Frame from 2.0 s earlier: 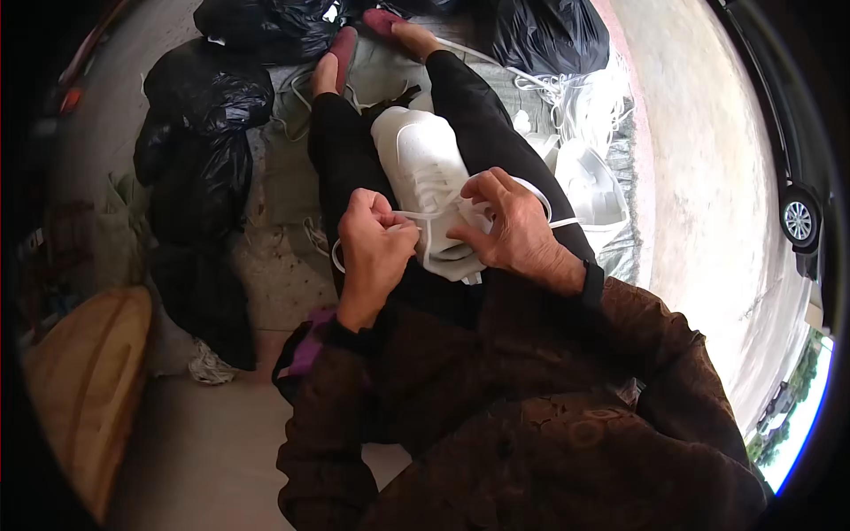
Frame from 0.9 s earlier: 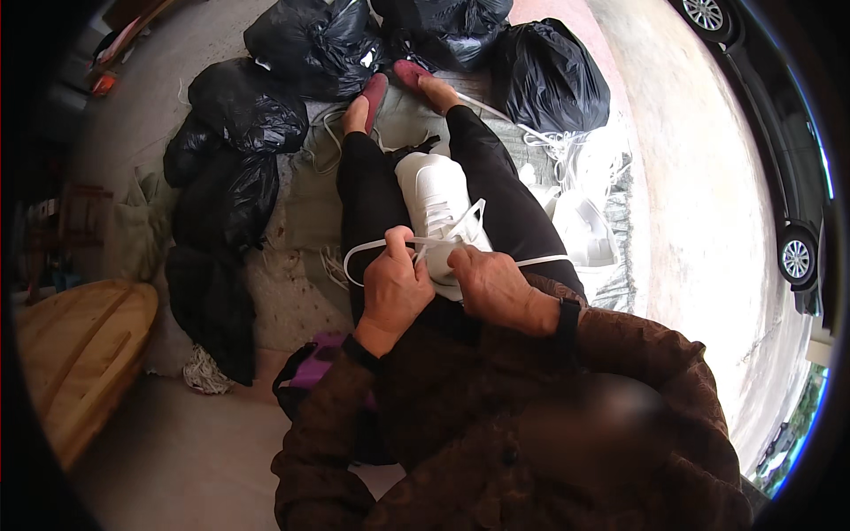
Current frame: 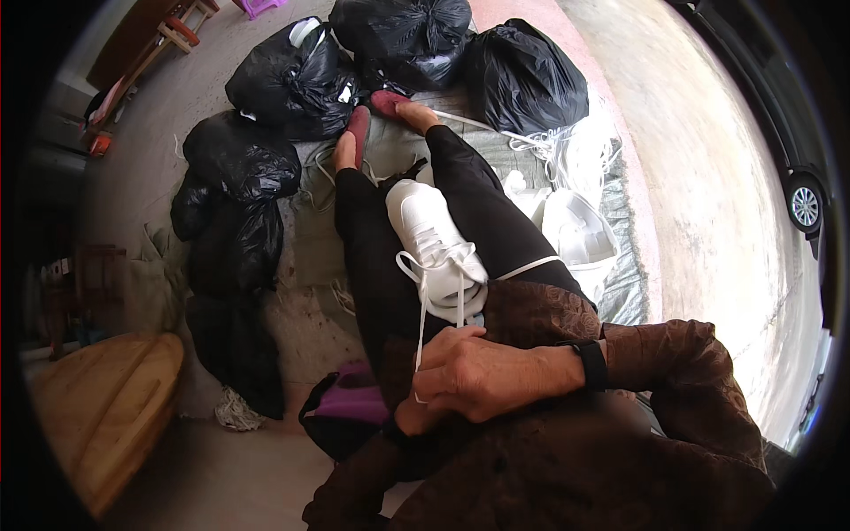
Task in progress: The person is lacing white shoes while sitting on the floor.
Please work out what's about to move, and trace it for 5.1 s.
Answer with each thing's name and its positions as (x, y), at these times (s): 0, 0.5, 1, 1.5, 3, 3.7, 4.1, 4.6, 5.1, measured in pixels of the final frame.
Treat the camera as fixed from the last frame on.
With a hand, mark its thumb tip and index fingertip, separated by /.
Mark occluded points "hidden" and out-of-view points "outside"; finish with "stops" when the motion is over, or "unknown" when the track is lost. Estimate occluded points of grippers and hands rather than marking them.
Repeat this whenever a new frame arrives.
white shoelace: (441, 265) (464, 262) (443, 281) (430, 287) (444, 273) (439, 278) (430, 282) (436, 279) (441, 272)
left hand: (454, 350)/(449, 342) (453, 306)/(441, 298) (449, 303)/(447, 303) (347, 307)/(366, 351) (431, 293)/(422, 288) (264, 331)/(278, 354) (410, 307)/(412, 304) (416, 287)/(402, 287) (424, 279)/(400, 270)
right hand: (444, 403)/(436, 395) (595, 165)/(594, 179) (470, 271)/(456, 255) (468, 254)/(458, 242) (527, 244)/(526, 244) (488, 272)/(483, 263) (466, 280)/(467, 274) (477, 269)/(480, 265) (481, 281)/(479, 268)

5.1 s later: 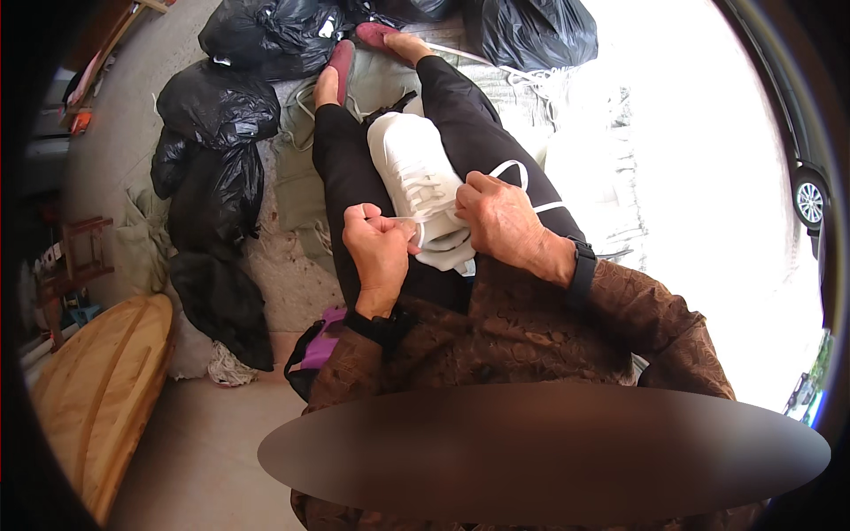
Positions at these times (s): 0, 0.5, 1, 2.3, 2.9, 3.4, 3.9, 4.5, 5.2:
white shoe upper: (422, 192) (420, 183) (393, 165) (425, 181) (421, 198) (432, 191) (424, 189) (431, 184) (431, 184)
white shoelace: (428, 212) (507, 169) (467, 161) (432, 211) (412, 238) (434, 227) (422, 230) (424, 159) (424, 159)
white shoe upper: (582, 173) (582, 173) (582, 173) (582, 173) (582, 173) (582, 173) (582, 173) (586, 181) (424, 236)
left hand: (409, 220)/(381, 210) (415, 224)/(393, 214) (391, 231)/(394, 215) (432, 240)/(435, 235) (476, 323)/(469, 316) (427, 260)/(418, 265) (429, 256)/(423, 252) (380, 222)/(365, 204) (514, 272)/(464, 225)
right hand: (473, 223)/(470, 208) (457, 228)/(456, 205) (409, 214)/(404, 200) (448, 251)/(449, 229) (436, 404)/(449, 400) (484, 225)/(491, 220) (445, 298)/(439, 291) (608, 176)/(618, 171) (498, 322)/(508, 239)

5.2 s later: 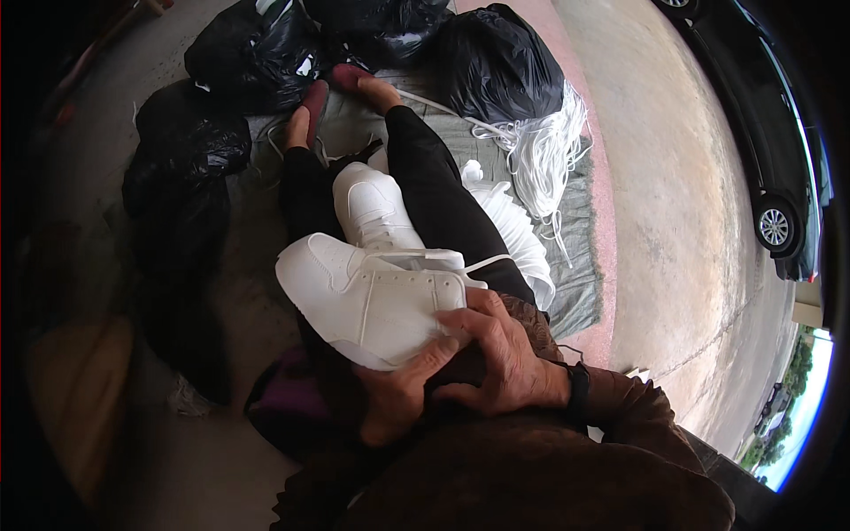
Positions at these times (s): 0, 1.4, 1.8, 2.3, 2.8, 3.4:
white shoe upper: (375, 301) (382, 260) (360, 232) (366, 255) (366, 240) (384, 226)
white shoelace: hidden hidden hidden hidden (528, 204) (488, 213)
left hand: (457, 338)/(412, 293) (378, 329)/(349, 300) (370, 304)/(364, 287) (369, 328)/(353, 310) (356, 295)/(339, 289) (413, 284)/(405, 247)
right hand: (445, 379)/(452, 308) (431, 307)/(434, 272) (405, 278)/(405, 254) (521, 213)/(519, 204) (525, 215)/(526, 203) (468, 267)/(472, 253)

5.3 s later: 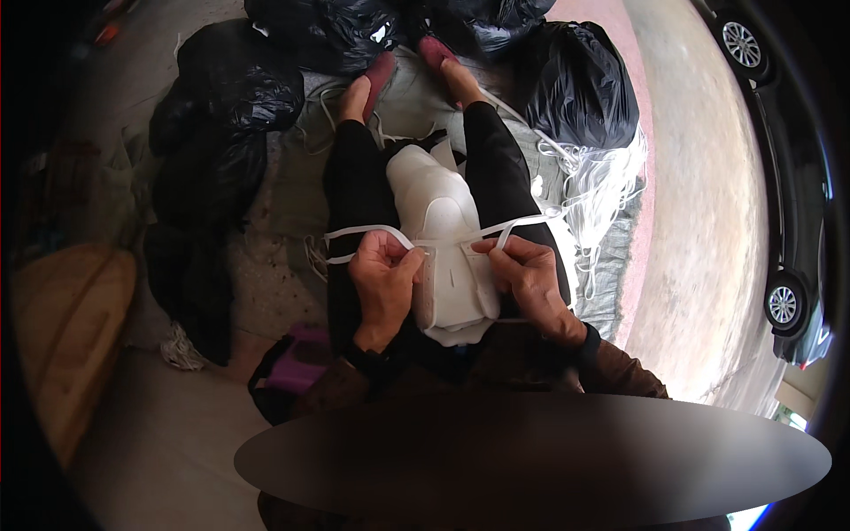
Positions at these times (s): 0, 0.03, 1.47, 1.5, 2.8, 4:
white shoe upper: (448, 259) (447, 259) (440, 252) (440, 253) (441, 240) (474, 273)
white shoelace: (445, 240) (445, 240) (460, 190) (461, 192) (482, 191) (453, 255)
left hand: (419, 248)/(408, 251) (420, 247)/(407, 250) (410, 253)/(398, 211) (411, 258)/(403, 216) (403, 236)/(388, 221) (487, 316)/(475, 343)
right hand: (487, 256)/(475, 254) (489, 255)/(477, 253) (422, 259)/(460, 186) (423, 261)/(461, 188) (399, 244)/(404, 227) (493, 307)/(520, 273)

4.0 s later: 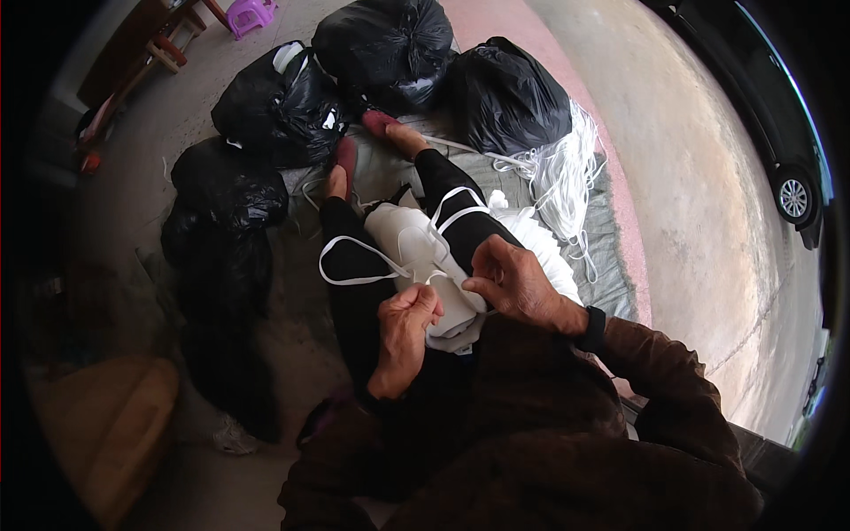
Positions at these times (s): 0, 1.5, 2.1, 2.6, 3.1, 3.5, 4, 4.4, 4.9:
white shoe upper: (432, 276) (421, 274) (426, 280) (421, 272) (421, 272) (436, 294) (429, 287) stops
white shoelace: (414, 269) (434, 245) (434, 242) (413, 271) (413, 277) (411, 195) (424, 274) stops
left hand: (455, 308)/(457, 335) (439, 278)/(432, 274) (415, 291)/(403, 287) (375, 289)/(392, 301) (393, 304)/(390, 293) (441, 271)/(426, 240) (281, 378)/(273, 370) (406, 291)/(398, 275) (430, 299)/(426, 281)
right hand: (466, 303)/(477, 267) (446, 282)/(448, 274) (446, 285)/(447, 268) (423, 372)/(423, 358) (416, 295)/(421, 297) (542, 53)/(545, 71) (536, 208)/(540, 209) (435, 270)/(440, 256) (436, 268)/(444, 259)

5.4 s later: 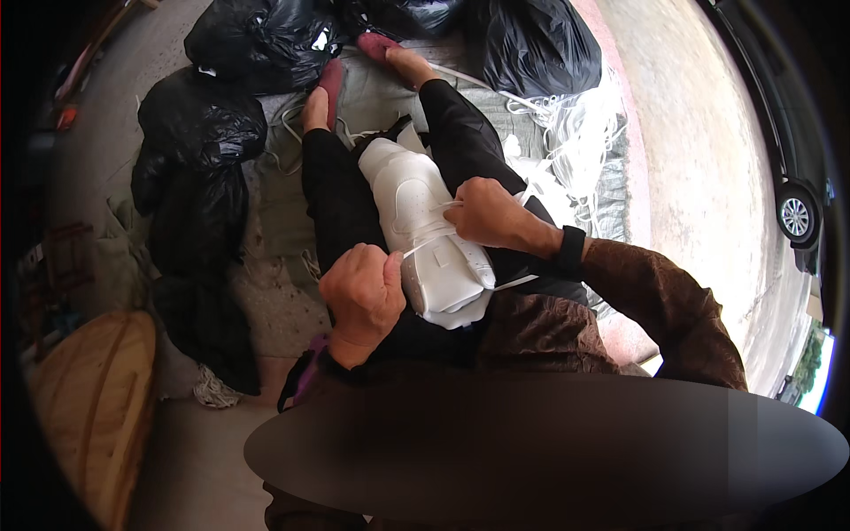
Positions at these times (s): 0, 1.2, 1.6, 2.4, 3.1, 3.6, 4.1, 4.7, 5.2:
white shoelace: (430, 236) (417, 246) (424, 241) (425, 242) (426, 234) (428, 244) (412, 255) (457, 236) (422, 258)
left hand: (395, 249)/(381, 266) (382, 275)/(386, 275) (398, 252)/(396, 253) (408, 269)/(399, 251) (414, 272)/(418, 264) (431, 294)/(426, 292) (408, 294)/(414, 278) (449, 304)/(456, 327) (347, 266)/(335, 262)
right hand: (449, 214)/(464, 215) (454, 230)/(464, 230) (454, 227)/(463, 224) (465, 246)/(450, 224) (452, 254)/(450, 245) (455, 320)/(460, 311) (449, 235)/(445, 239) (634, 171)/(632, 176) (452, 238)/(454, 224)

